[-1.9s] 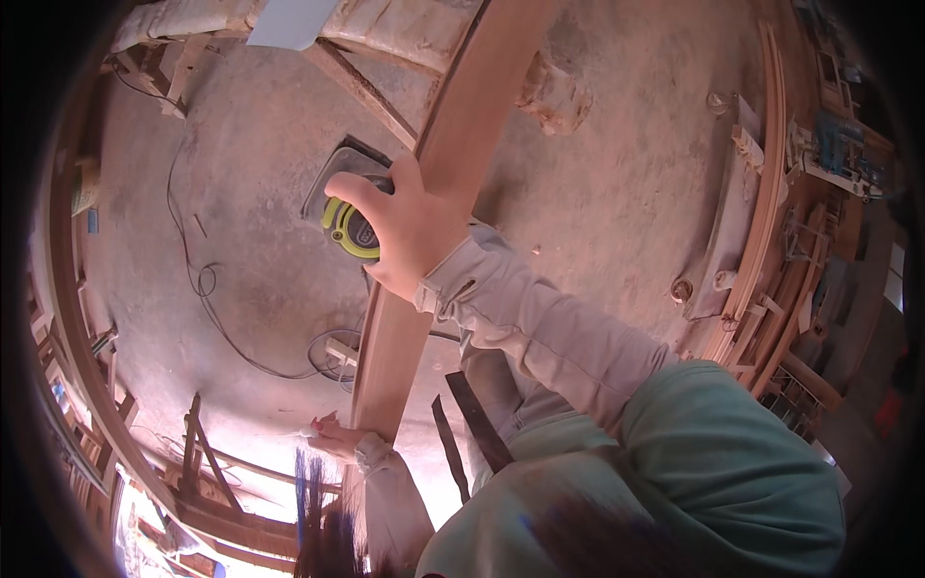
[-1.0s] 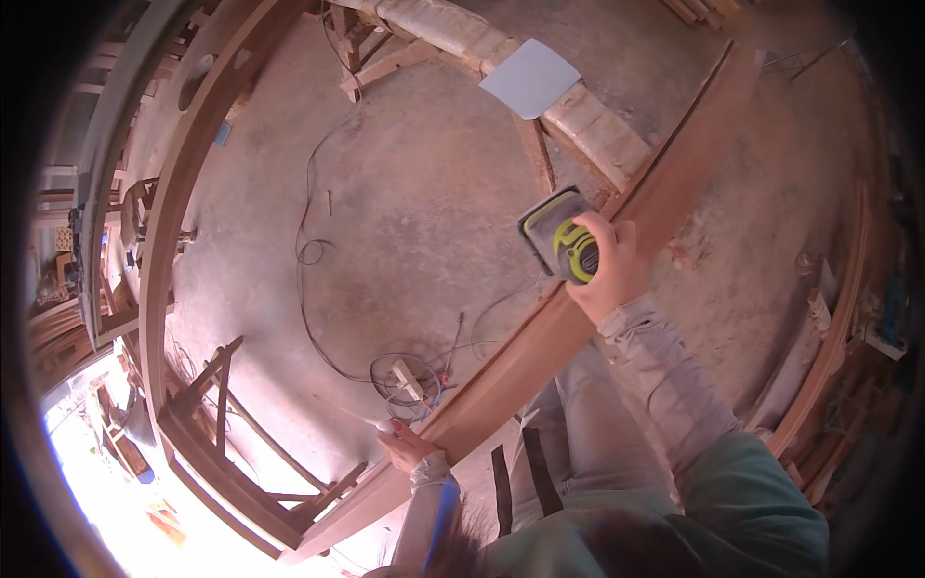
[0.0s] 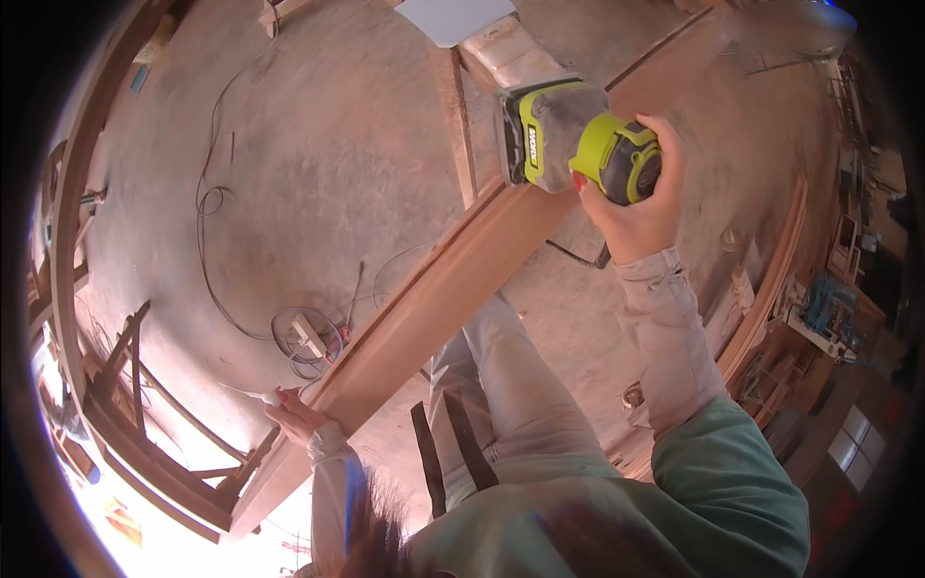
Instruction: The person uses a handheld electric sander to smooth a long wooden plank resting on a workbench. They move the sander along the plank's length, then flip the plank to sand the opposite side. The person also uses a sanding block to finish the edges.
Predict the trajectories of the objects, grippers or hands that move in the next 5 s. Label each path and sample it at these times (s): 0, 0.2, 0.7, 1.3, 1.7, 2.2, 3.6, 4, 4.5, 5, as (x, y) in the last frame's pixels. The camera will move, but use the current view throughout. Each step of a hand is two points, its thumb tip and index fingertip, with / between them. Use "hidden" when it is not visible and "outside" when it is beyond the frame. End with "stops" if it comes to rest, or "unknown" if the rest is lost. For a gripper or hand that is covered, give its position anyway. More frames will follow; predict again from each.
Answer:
green and grey electric palm sander: (575, 142) (569, 157) (547, 162) (460, 302) (384, 486) (379, 528) (510, 519) (485, 469) (482, 478) (468, 478)
small white glue bottle with thin nozzle: (270, 397) (274, 397) (284, 389) (277, 407) (272, 504) (286, 521) (249, 519) (243, 506) (253, 519) (280, 538)
left hand: (278, 395)/(280, 394) (280, 393)/(282, 393) (296, 384)/(291, 384) (282, 413)/(281, 398) (270, 505)/(270, 492) (288, 521)/(287, 508) (249, 523)/(245, 506) (246, 509)/(240, 493) (256, 524)/(248, 505) (281, 541)/(275, 523)
right hand: (587, 180)/(635, 119) (585, 192)/(620, 126) (573, 188)/(600, 113) (527, 357)/(519, 298) (462, 534)/(421, 501) (463, 563)/(421, 550) (557, 511)/(521, 525) (535, 464)/(504, 463) (511, 462)/(476, 456) (493, 469)/(456, 465)

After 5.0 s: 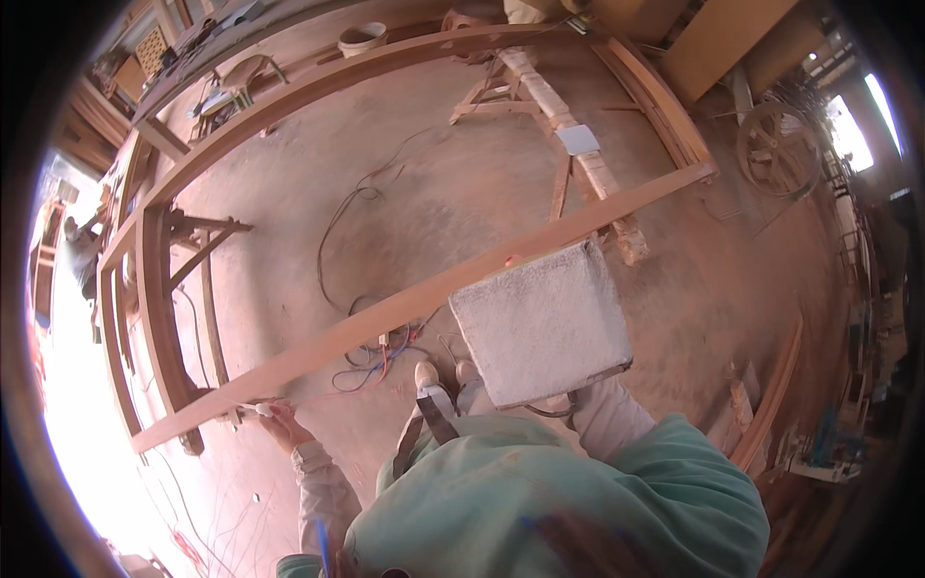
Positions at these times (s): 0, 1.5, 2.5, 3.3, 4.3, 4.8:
green and grey electric palm sander: (542, 325) (245, 365) (265, 296) (280, 300) stops
small white glue bottle with thin nozzle: (264, 409) (241, 495) (229, 428) (223, 371) stops
left hand: (268, 406)/(270, 398) (238, 491)/(245, 486) (226, 430)/(231, 428) (222, 378)/(221, 365) stops
right hand: (565, 307)/(542, 301) (239, 337)/(239, 322) (280, 296)/(254, 275) (294, 305)/(271, 278) stops

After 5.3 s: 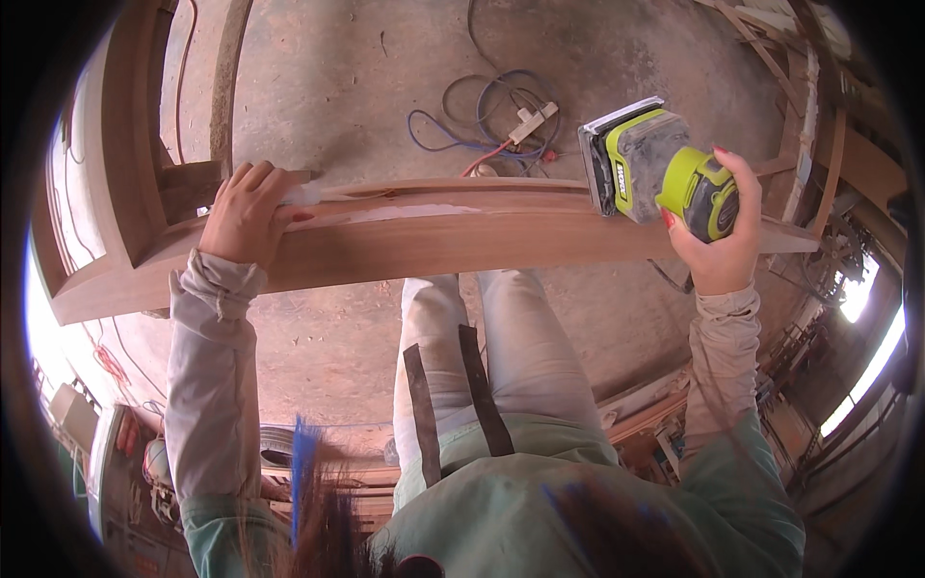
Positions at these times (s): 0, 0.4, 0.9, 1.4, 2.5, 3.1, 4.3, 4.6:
small white glue bottle with thin nozzle: (301, 195) (299, 197) (236, 199) (245, 201) (248, 202) (261, 200) (254, 182) (141, 277)
left hand: (289, 210)/(293, 181) (284, 211)/(293, 179) (225, 210)/(232, 183) (230, 209)/(234, 186) (232, 214)/(236, 189) (247, 214)/(253, 185) (244, 198)/(241, 175) (143, 290)/(150, 256)

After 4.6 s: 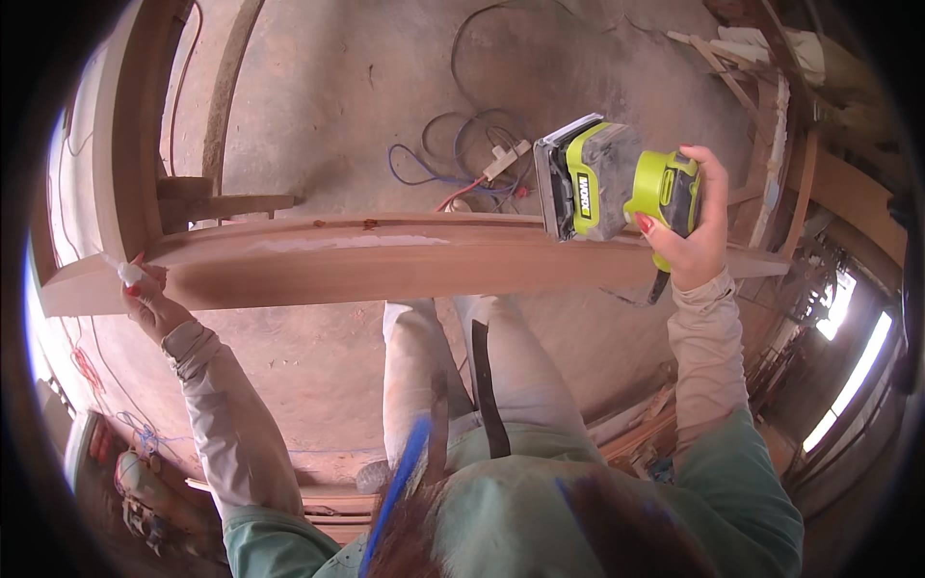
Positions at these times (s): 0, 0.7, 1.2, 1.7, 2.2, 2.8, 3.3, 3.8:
green and grey electric palm sander: (614, 182) (498, 182) (418, 193) (396, 204) (395, 203) (396, 204) (390, 202) (359, 204)
small white glue bottle with thin nozzle: (130, 273) (140, 290) (147, 279) stops
left hand: (131, 284)/(140, 256) (145, 268)/(151, 271) (153, 253)/(154, 268) stops
right hand: (644, 218)/(679, 147) (572, 214)/(508, 155) (490, 226)/(441, 269) (472, 218)/(447, 275) (470, 210)/(444, 270) (468, 211)/(446, 267) (460, 210)/(437, 269) (434, 212)/(412, 268)

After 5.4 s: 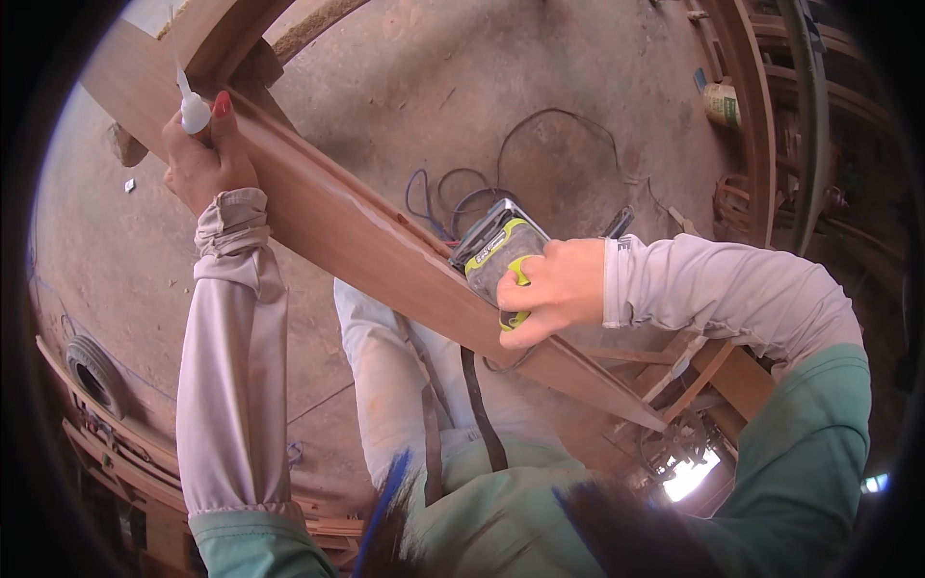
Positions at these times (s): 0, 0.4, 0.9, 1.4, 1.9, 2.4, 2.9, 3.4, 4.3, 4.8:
green and grey electric palm sander: (503, 257) (519, 262) (473, 235) (444, 212) (431, 197) (420, 194) (429, 196) (425, 195) (494, 248) (488, 240)
right hand: (544, 303)/(514, 328) (555, 304)/(526, 324) (522, 285)/(487, 310) (494, 253)/(455, 289) (480, 242)/(439, 275) (465, 235)/(428, 270) (474, 238)/(438, 274) (471, 238)/(435, 271) (541, 295)/(509, 323) (534, 286)/(511, 309)

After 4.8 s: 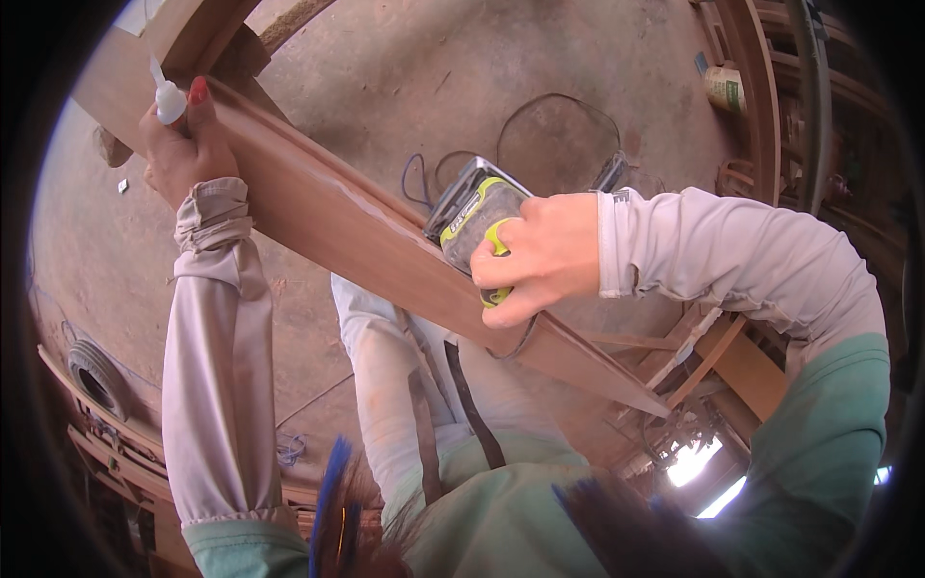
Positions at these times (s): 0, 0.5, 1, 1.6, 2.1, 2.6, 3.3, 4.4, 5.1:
green and grey electric palm sander: (481, 224) (573, 255) (644, 244) (652, 289) (649, 291) (647, 292) (646, 287) (573, 240) (528, 199)
small white glue bottle with thin nozzle: (169, 101) (160, 103) (132, 105) (341, 164) (341, 168) (338, 167) (335, 161) (166, 68) (202, 67)
left hand: (203, 85)/(178, 100) (195, 84)/(173, 100) (157, 87)/(161, 103) (314, 163)/(342, 143) (313, 171)/(343, 150) (313, 172)/(335, 148) (305, 160)/(333, 142) (173, 70)/(176, 60) (216, 66)/(204, 62)
right hand: (530, 272)/(506, 296) (595, 295)/(566, 301) (651, 282)/(691, 253) (649, 315)/(695, 300) (647, 318)/(692, 302) (646, 319)/(689, 302) (647, 318)/(692, 295) (581, 291)/(608, 236) (562, 228)/(579, 156)

